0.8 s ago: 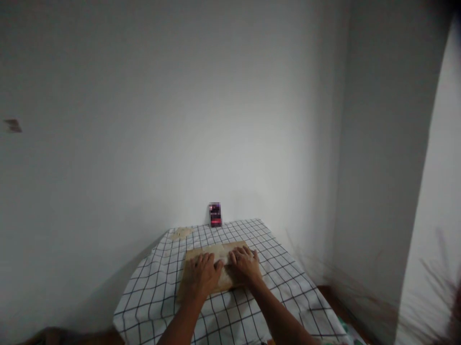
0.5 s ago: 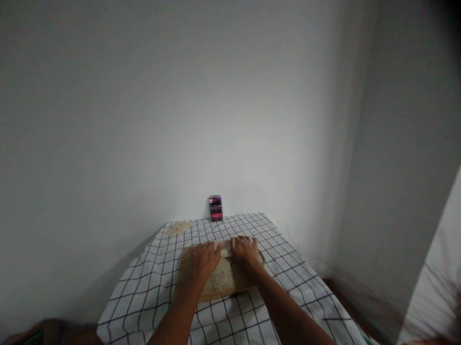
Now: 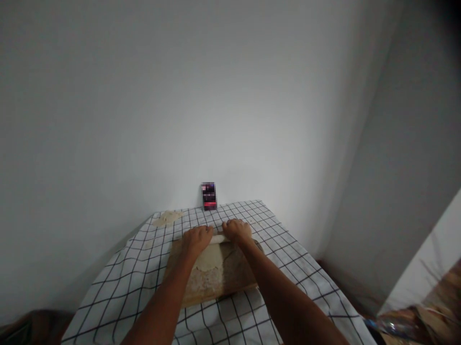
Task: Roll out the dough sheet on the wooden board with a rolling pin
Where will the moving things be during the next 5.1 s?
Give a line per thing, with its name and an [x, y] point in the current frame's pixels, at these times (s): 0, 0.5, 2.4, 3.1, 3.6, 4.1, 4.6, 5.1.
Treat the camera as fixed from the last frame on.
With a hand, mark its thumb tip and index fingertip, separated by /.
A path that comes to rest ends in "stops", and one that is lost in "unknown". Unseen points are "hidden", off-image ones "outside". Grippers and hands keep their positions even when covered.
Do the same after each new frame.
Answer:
pale wooden rolling pin: [217, 239] [218, 245] [216, 246] [215, 238] [216, 245] [219, 254] [218, 263] [218, 255]
left hand: [207, 229]/[207, 233] [207, 240]/[209, 239] [207, 232]/[206, 231] [207, 216]/[203, 224] unknown
right hand: [224, 223]/[228, 227] [228, 236]/[228, 239] [224, 231]/[223, 230] [223, 218]/[226, 221] [225, 231]/[225, 232] [228, 247]/[227, 244] [230, 267]/[229, 250] [225, 248]/[223, 244]

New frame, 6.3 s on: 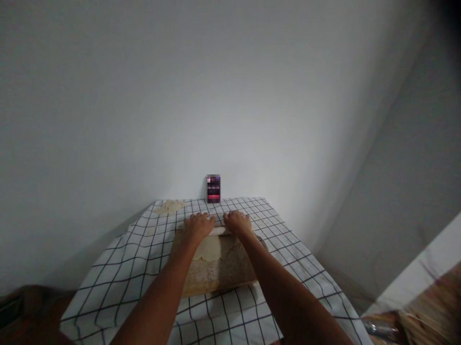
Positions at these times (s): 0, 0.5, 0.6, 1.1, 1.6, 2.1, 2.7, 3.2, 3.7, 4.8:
pale wooden rolling pin: [218, 231] [220, 239] [221, 242] [221, 251] [220, 248] [218, 228] [218, 226] [220, 231] [221, 238] [220, 246]
left hand: [213, 216]/[208, 218] [214, 234]/[211, 230] [214, 238]/[212, 230] [216, 263]/[212, 241] [214, 242]/[213, 231] [216, 211]/[211, 213] [216, 208]/[210, 213] [215, 221]/[210, 222] [216, 234]/[213, 231] [216, 247]/[214, 234]
right hand: [225, 214]/[229, 219] [230, 230]/[228, 232] [231, 232]/[229, 234] [232, 254]/[233, 242] [229, 237]/[229, 231] [224, 209]/[229, 214] [224, 208]/[229, 212] [229, 222]/[226, 221] [230, 231]/[229, 232] [228, 243]/[227, 237]

